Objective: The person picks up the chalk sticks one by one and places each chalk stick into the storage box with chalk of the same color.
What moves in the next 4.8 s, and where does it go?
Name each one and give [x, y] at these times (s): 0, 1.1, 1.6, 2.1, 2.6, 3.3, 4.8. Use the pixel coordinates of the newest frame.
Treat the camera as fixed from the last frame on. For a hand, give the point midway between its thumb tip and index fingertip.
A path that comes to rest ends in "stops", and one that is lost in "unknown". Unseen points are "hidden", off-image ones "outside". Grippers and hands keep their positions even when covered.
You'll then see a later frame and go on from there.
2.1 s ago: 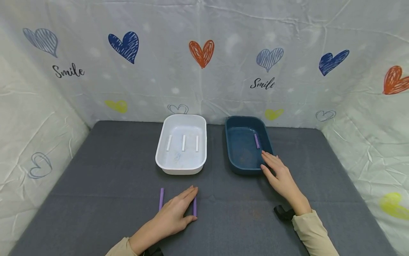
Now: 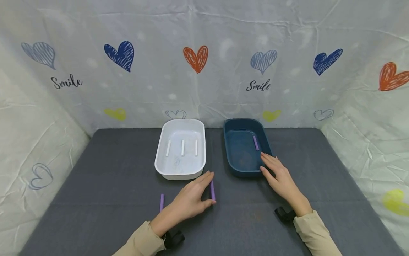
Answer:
purple chalk stick: [213, 190] [225, 175] [230, 166] [233, 161] [238, 153] [243, 141] [252, 138]
left hand: [203, 185] [215, 170] [219, 163] [222, 158] [227, 150] [231, 139] [239, 135]

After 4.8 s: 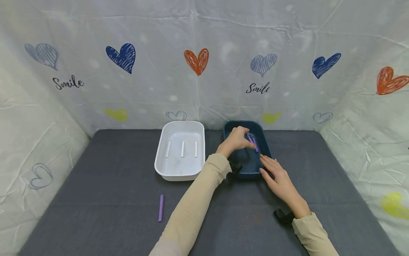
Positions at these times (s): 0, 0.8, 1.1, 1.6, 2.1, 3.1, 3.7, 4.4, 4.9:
purple chalk stick: [251, 140] [248, 147] [246, 147] hidden hidden hidden hidden hidden [242, 152]
left hand: [239, 137] [237, 145] [234, 149] [231, 149] [232, 146] [232, 146] [232, 148] [232, 144] [232, 140]

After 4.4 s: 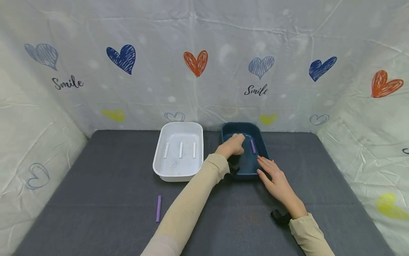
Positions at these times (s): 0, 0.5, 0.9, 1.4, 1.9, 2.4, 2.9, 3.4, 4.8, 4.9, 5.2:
left hand: [230, 145] [230, 141] [228, 142] [216, 146] [199, 151] [180, 161] [165, 171] [145, 176] [150, 206] stops

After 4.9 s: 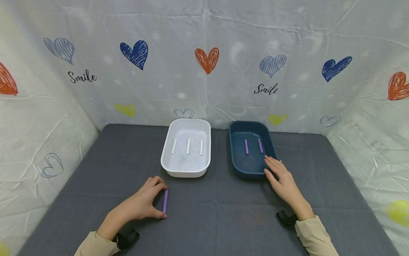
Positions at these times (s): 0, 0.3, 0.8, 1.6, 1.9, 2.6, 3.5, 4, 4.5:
purple chalk stick: [166, 202] [166, 202] [171, 201] [184, 201] [190, 201] [202, 197] [219, 182] [231, 165] [237, 152]
left hand: [158, 200] [159, 200] [162, 199] [175, 200] [181, 199] [193, 196] [209, 182] [220, 166] [226, 153]

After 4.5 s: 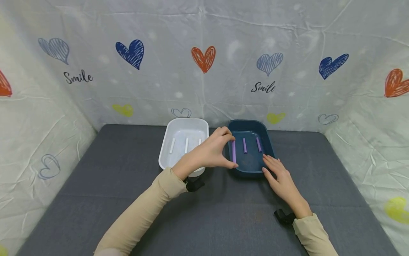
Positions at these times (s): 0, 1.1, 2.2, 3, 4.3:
purple chalk stick: [234, 151] [240, 134] hidden hidden [237, 151]
left hand: [224, 152] [228, 139] [224, 143] [223, 147] [226, 142]

